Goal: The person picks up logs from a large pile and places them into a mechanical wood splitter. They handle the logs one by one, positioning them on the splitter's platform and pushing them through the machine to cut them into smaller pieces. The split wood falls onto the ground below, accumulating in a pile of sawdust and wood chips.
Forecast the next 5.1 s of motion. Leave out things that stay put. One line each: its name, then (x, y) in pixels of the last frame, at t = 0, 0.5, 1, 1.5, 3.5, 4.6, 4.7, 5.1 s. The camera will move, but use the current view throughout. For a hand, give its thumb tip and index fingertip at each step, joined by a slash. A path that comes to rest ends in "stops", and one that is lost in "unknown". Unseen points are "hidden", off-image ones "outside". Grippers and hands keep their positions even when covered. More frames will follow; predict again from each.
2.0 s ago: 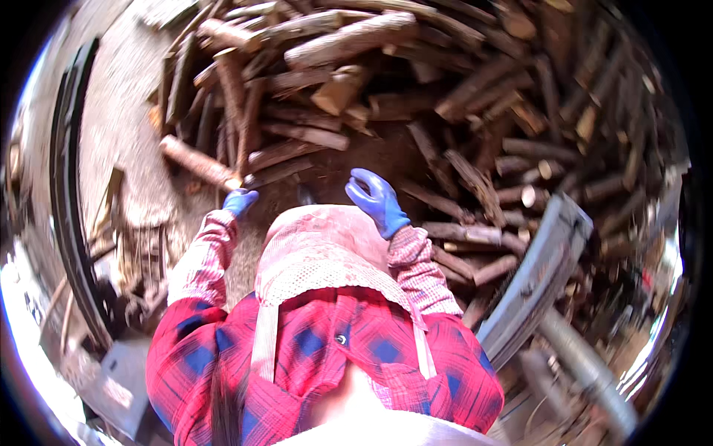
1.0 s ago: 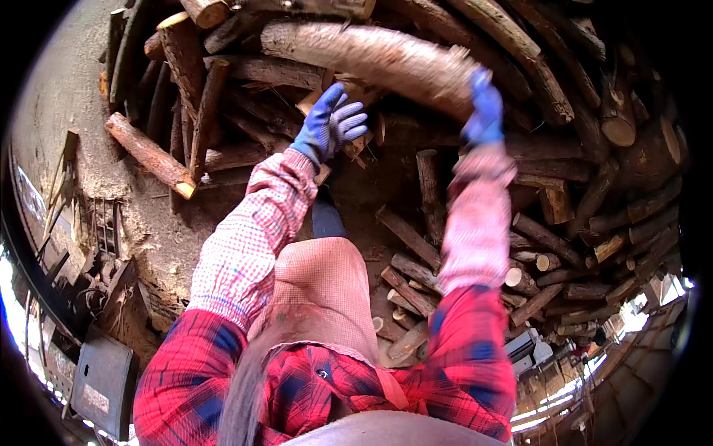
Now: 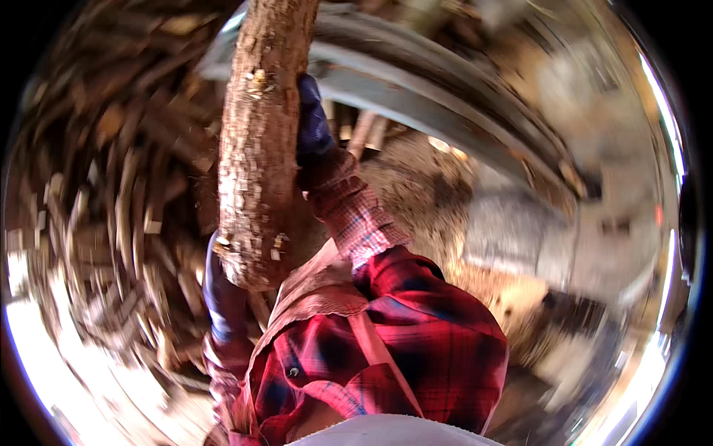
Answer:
thick reddish rough-barked log: (263, 139) (563, 105) (531, 98) hidden hidden hidden hidden hidden
thick log with peeled yellow patches: hidden hidden hidden hidden (196, 196) (547, 145) (548, 140) (560, 164)
short reddish-brown log: hidden hidden hidden hidden (229, 184) (418, 308) (417, 306) (428, 287)
left hand: (223, 268)/(216, 231) (509, 107)/(503, 68) (498, 103)/(500, 78) (161, 166)/(155, 168) (191, 195)/(196, 189) (549, 151)/(544, 146) (551, 150)/(547, 141) (547, 172)/(566, 161)
right hand: (299, 84)/(274, 70) (568, 135)/(577, 142) (517, 129)/(524, 126) (156, 157)/(152, 144) (220, 168)/(214, 175) (424, 317)/(420, 302) (423, 316)/(419, 301) (425, 304)/(425, 287)

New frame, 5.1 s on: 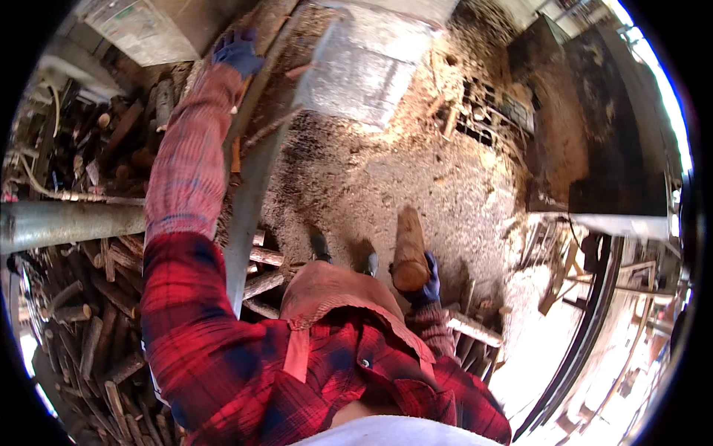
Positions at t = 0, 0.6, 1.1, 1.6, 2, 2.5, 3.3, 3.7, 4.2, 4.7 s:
short reddish-brown log: (410, 248) (230, 181) hidden hidden hidden hidden (226, 76) (226, 76) hidden hidden
long curved pale log: hidden (252, 300) (252, 300) (252, 300) (209, 296) (255, 290) (368, 303) (265, 244) (187, 157) hidden
left hand: (271, 61)/(254, 27) (235, 234)/(203, 171) (222, 195)/(183, 166) (307, 311)/(294, 310) (184, 309)/(180, 303) (256, 293)/(243, 298) (356, 330)/(334, 297) (283, 332)/(248, 285) (185, 204)/(161, 179) (335, 346)/(323, 337)
right hand: (427, 257)/(409, 250) (296, 309)/(295, 237) (333, 294)/(334, 259) (398, 312)/(401, 304) (398, 299)/(402, 295) (286, 296)/(283, 304) (389, 272)/(366, 276) (300, 189)/(260, 182) (325, 297)/(331, 281) (377, 333)/(381, 326)

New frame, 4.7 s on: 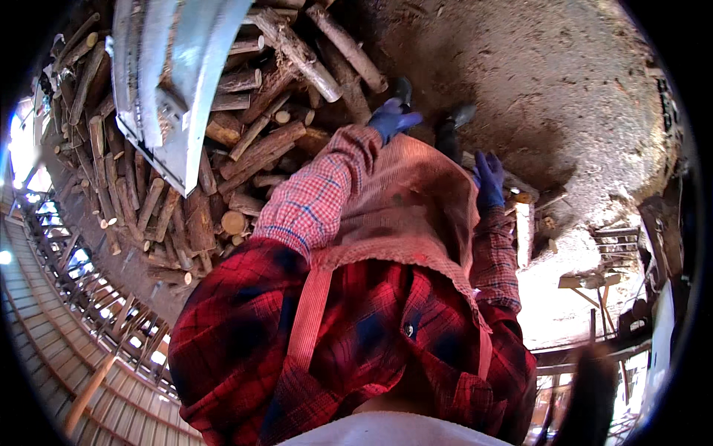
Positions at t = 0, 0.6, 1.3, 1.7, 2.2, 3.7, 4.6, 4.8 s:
knotty log with ragged bark: (299, 56) (296, 55) (407, 81) hidden hidden hidden hidden hidden
short slim brown log: (348, 48) (350, 48) (482, 123) (547, 227) (587, 177) hidden hidden hidden
left hand: (415, 128)/(405, 106) (327, 79)/(296, 77) (364, 123)/(397, 140) (270, 155)/outside unknown
right hand: (481, 156)/(486, 150) (358, 77)/(370, 58) (483, 141)/(472, 136) (548, 213)/(537, 195) (550, 185)/(545, 148) (405, 126)/(423, 110) (440, 233)/(441, 237) (452, 220)/(456, 225)

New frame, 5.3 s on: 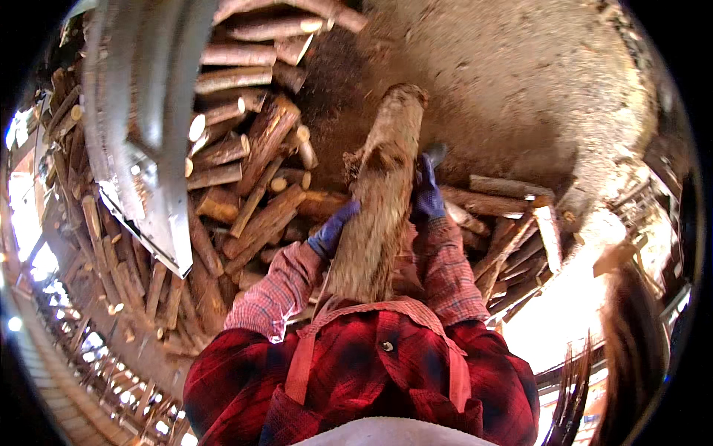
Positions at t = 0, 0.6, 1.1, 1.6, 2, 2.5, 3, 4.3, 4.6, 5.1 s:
thick dark log with a branch knot: (379, 190) (271, 25) hidden hidden hidden hidden hidden hidden hidden hidden
slim tan log with a small knot: hidden hidden hidden (462, 228) (462, 228) (461, 220) (473, 232) (618, 52) hidden hidden
left hand: (358, 202)/(376, 201) (189, 359)/(149, 238) unknown

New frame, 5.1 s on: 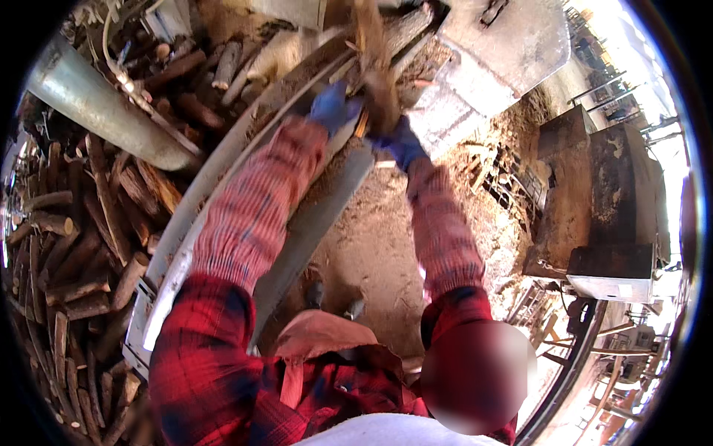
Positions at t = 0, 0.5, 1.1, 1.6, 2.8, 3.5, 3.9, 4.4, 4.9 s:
slim tan log with a small knot: (375, 67) (235, 111) (349, 67) hidden hidden hidden hidden hidden hidden
long slim knobbly log: (464, 404) (464, 404) (464, 404) (464, 404) (445, 362) (484, 348) (412, 354) (329, 91) (296, 110)
thin reddish log: (413, 387) (413, 387) (413, 387) (413, 387) (402, 379) (421, 386) (425, 368) (435, 339) (554, 163)
left hand: (360, 102)/(349, 85) (250, 134)/(220, 93) (296, 118)/(279, 80) (443, 373)/(449, 362) (442, 333)/(447, 334) (459, 328)/(445, 332) (370, 335)/(346, 296) (276, 156)/(251, 123) (255, 194)/(235, 160)
right hand: (367, 133)/(389, 112) (369, 248)/(381, 214) (412, 374)/(413, 371) (367, 418)/(361, 417) (400, 375)/(397, 368) (426, 390)/(418, 381) (424, 369)/(413, 366) (423, 361)/(420, 352) (487, 166)/(543, 125)

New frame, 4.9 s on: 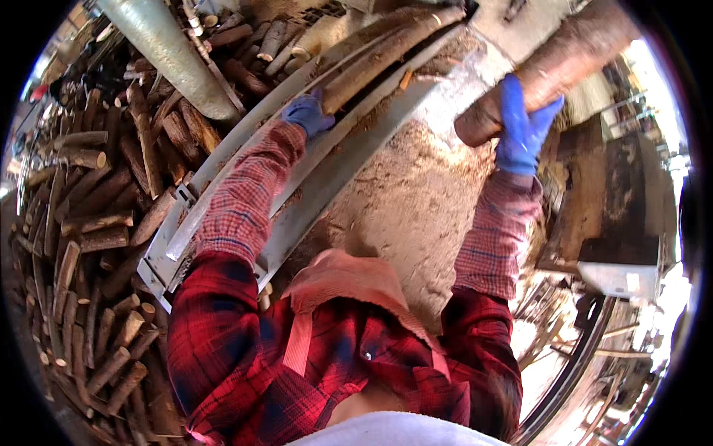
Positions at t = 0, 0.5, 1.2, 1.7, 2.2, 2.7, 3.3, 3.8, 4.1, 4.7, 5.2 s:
thin reddish log: (546, 76) (373, 115) (253, 105) (374, 118) hidden hidden hidden hidden hidden hidden hidden
grey-brown scaly log: (435, 364) (435, 364) (435, 364) (435, 364) (435, 364) (435, 364) (428, 373) (465, 359) (487, 334) (414, 237) (357, 86)
medium straight brown log: (381, 394) (381, 394) (381, 394) (381, 394) (381, 394) (381, 394) (377, 389) (417, 385) (418, 375) (428, 344) (495, 233)
left hand: (330, 121)/(317, 93) (365, 166)/(370, 161) (238, 193)/(217, 156) (323, 148)/(321, 119) (439, 347)/(447, 344) (439, 323)/(439, 313) (431, 347)/(438, 351) (456, 349)/(453, 343) (472, 315)/(456, 319) (370, 251)/(361, 197) (318, 130)/(309, 89)
right hand: (511, 84)/(550, 80) (372, 150)/(361, 147) (276, 149)/(290, 94) (428, 296)/(433, 293) (396, 378)/(389, 374) (372, 374)/(366, 369) (357, 381)/(352, 395) (400, 383)/(397, 374) (412, 377)/(406, 369) (431, 347)/(421, 339) (468, 302)/(473, 282)

